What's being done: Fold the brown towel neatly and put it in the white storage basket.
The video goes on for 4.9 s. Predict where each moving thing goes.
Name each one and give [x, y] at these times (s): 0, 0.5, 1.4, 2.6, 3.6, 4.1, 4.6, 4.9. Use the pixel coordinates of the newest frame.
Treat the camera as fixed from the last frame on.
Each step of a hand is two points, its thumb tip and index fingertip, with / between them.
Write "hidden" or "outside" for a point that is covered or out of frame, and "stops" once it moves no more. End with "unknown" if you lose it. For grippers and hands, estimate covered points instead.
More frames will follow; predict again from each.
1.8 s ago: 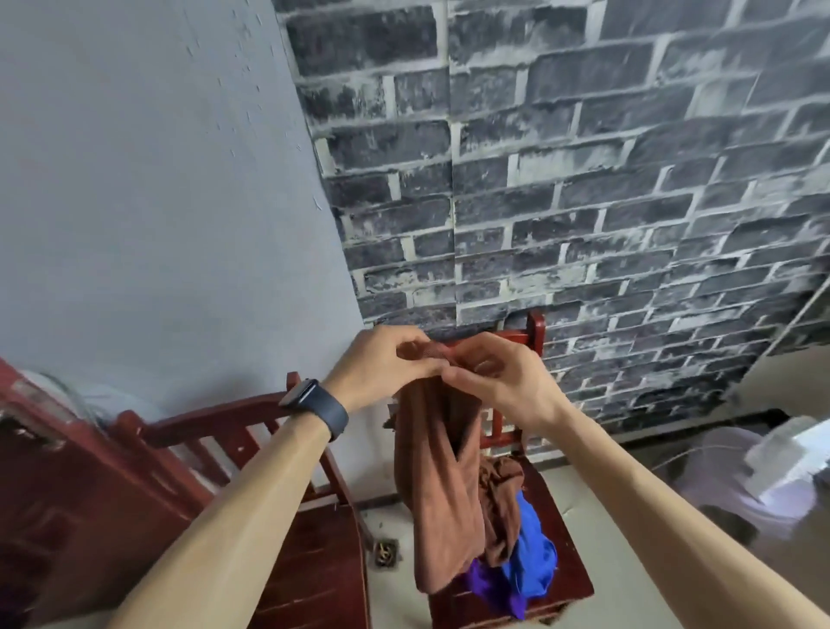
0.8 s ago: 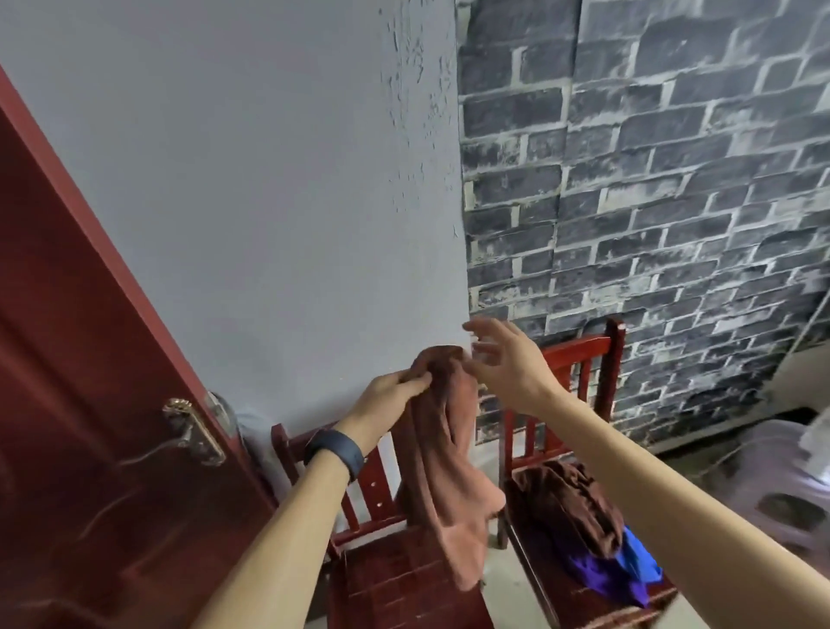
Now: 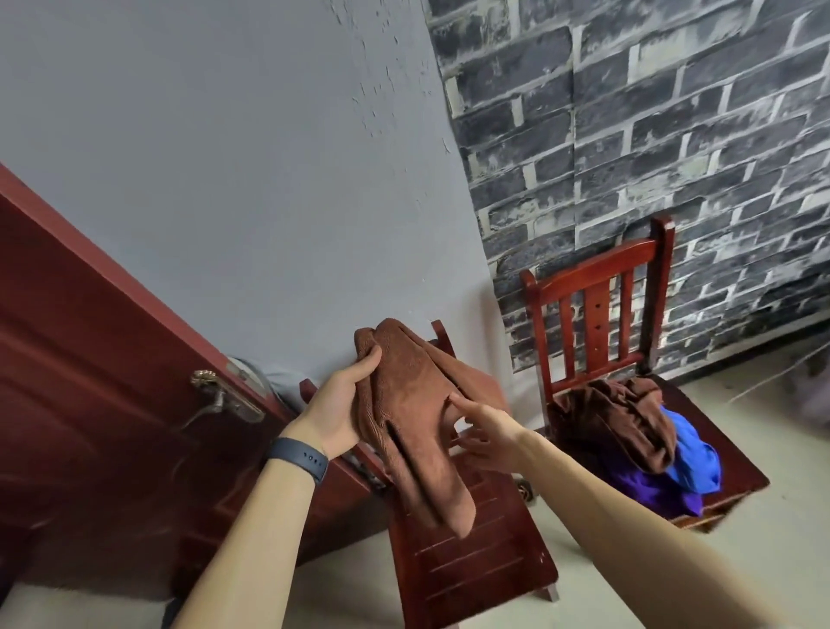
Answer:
brown towel: [415, 418] [403, 425] [412, 428] [410, 518] [445, 518] [453, 525] [451, 526] [457, 531]
left hand: [384, 348]/[409, 352] [322, 372]/[332, 371] [300, 393]/[303, 389] [326, 544]/[320, 529] [379, 488]/[376, 485] [409, 557]/[399, 557] [403, 600]/[405, 607] [410, 616]/[413, 627]
right hand: [446, 396]/[453, 424] [470, 370]/[469, 366] [494, 322]/[493, 324] [508, 484]/[506, 471] [480, 453]/[481, 440] [505, 528]/[522, 529] [532, 553]/[535, 550] [544, 566]/[551, 573]

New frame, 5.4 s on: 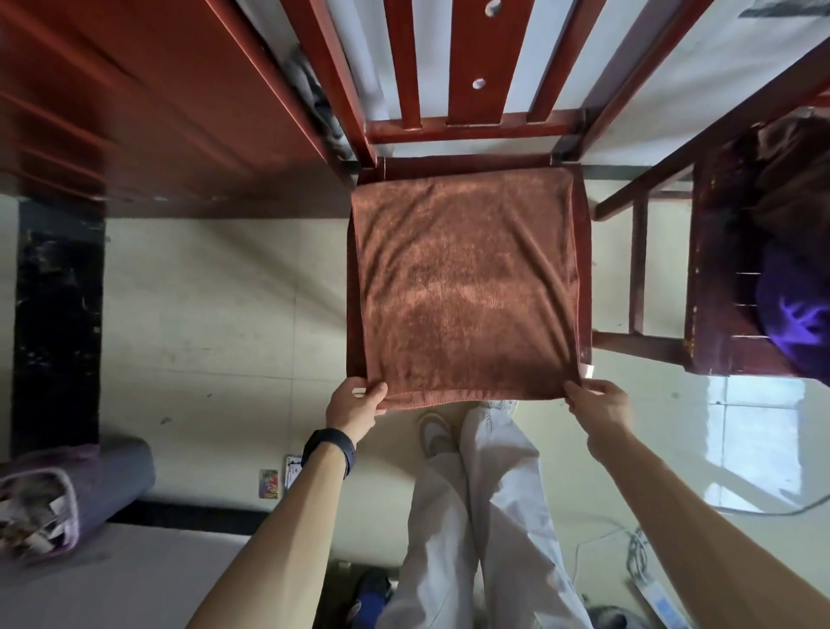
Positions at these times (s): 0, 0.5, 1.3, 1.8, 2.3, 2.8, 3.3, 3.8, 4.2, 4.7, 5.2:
brown towel: [468, 288] [473, 289] [535, 498] [561, 374] [517, 170] [485, 224] [474, 313] [478, 294] [476, 293] [475, 290] [488, 290]
left hand: [387, 383]/[378, 389] [366, 388]/[363, 385] [128, 348]/[129, 309] outside/[59, 313] [142, 20]/[196, 64] [281, 306]/[300, 298] [355, 373]/[359, 369] [368, 242]/[363, 248] [367, 235]/[363, 237] [440, 292]/[426, 252] [444, 260]/[455, 215]
right hand: [567, 386]/[574, 386] [613, 379]/[610, 376] outside outside outside [697, 348]/[698, 328] [610, 400]/[609, 402] [594, 235]/[589, 247] [586, 240]/[585, 251] [516, 282]/[529, 247] [523, 326]/[561, 284]

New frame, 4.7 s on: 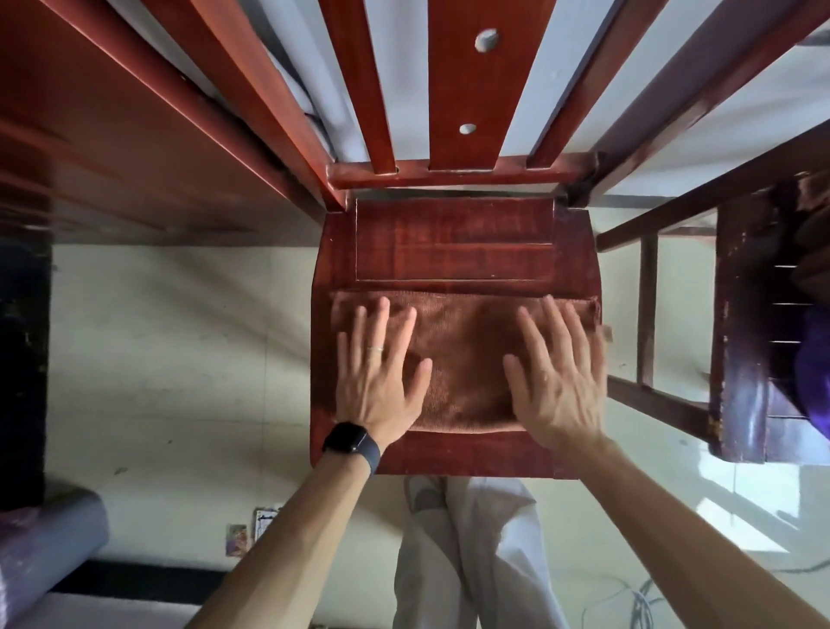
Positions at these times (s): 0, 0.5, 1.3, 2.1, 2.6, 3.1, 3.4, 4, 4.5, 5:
brown towel: [464, 362] [479, 359] [464, 326] [465, 411] [472, 360] [466, 345] stops
left hand: [422, 364]/[405, 315] [427, 323]/[439, 271] [422, 451]/[412, 458] [406, 538]/[409, 510] [409, 302]/[404, 327] [406, 277]/[400, 277] [412, 304]/[393, 289] [447, 345]/[437, 294] [403, 324]/[365, 298] [416, 320]/[410, 327]
right hand: [513, 357]/[529, 313] [522, 407]/[567, 355] [528, 447]/[531, 442] [544, 535]/[539, 522] [548, 315]/[544, 322] [533, 280]/[535, 295] [526, 295]/[544, 298] [485, 342]/[499, 294] [548, 328]/[556, 318] [517, 341]/[525, 332]

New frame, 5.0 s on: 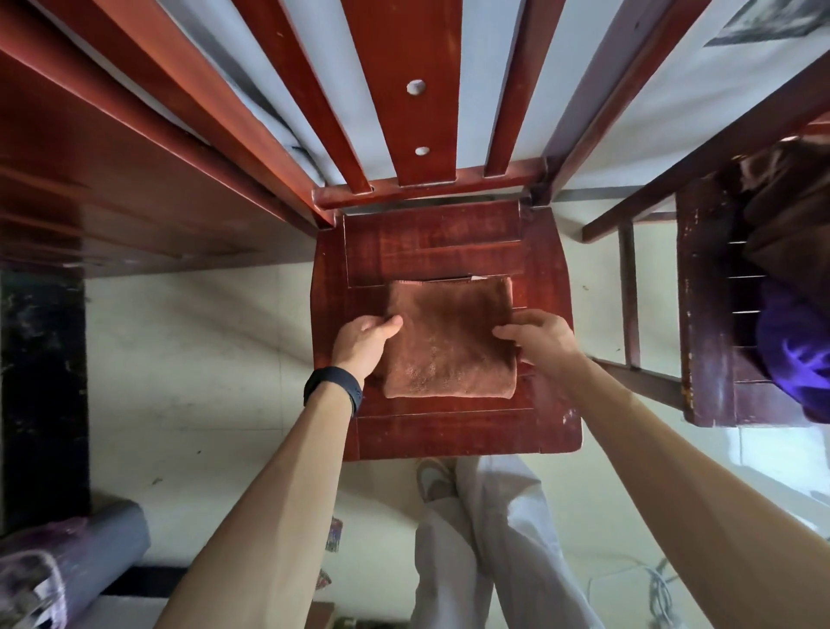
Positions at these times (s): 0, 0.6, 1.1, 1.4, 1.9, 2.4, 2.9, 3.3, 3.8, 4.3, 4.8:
brown towel: [450, 337] [745, 371] hidden hidden hidden hidden hidden hidden hidden hidden hidden
left hand: [401, 318]/[397, 325] [610, 287]/[601, 237] unknown
right hand: [493, 330]/[501, 322] outside unknown

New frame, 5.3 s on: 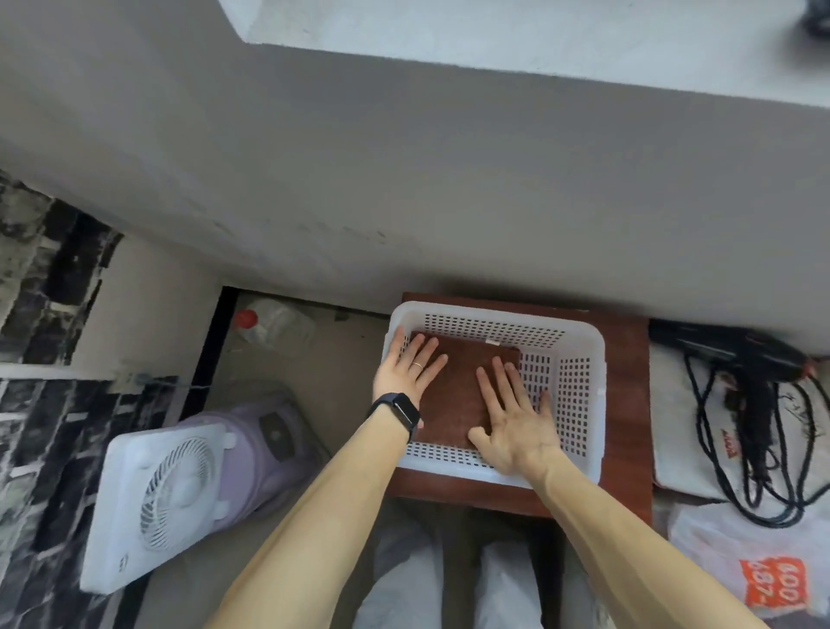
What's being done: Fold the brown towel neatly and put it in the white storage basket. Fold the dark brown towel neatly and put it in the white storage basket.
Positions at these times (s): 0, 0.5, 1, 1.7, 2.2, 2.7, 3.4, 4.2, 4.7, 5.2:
left hand: [422, 414]/[439, 348] [351, 519]/[338, 477] outside unknown
right hand: [473, 421]/[484, 367] [414, 523]/[384, 487] outside unknown

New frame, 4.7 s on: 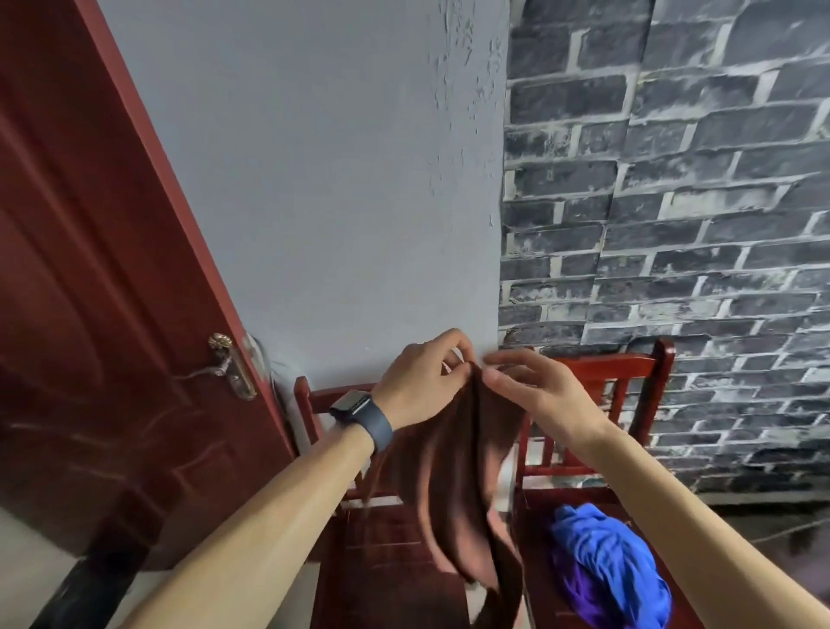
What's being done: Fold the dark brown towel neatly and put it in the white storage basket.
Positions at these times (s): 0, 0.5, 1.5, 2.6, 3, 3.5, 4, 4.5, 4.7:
dark brown towel: [456, 473] [426, 450] [383, 466] [419, 459] [400, 447] [386, 461] [361, 484] [362, 493] [360, 540]
left hand: [467, 363]/[470, 360] [366, 434]/[362, 432] [389, 327]/[392, 313] [389, 383]/[395, 394] [346, 375]/[352, 386] [264, 388]/[265, 398] [262, 457]/[273, 433] [251, 478]/[253, 469] [249, 541]/[248, 531]
right hand: [488, 376]/[484, 369] [452, 324]/[446, 326] [396, 309]/[389, 307] [429, 387]/[427, 388] [461, 416]/[450, 417] [490, 393]/[484, 392] [467, 420]/[455, 394] [452, 459]/[447, 451] [457, 527]/[455, 525]

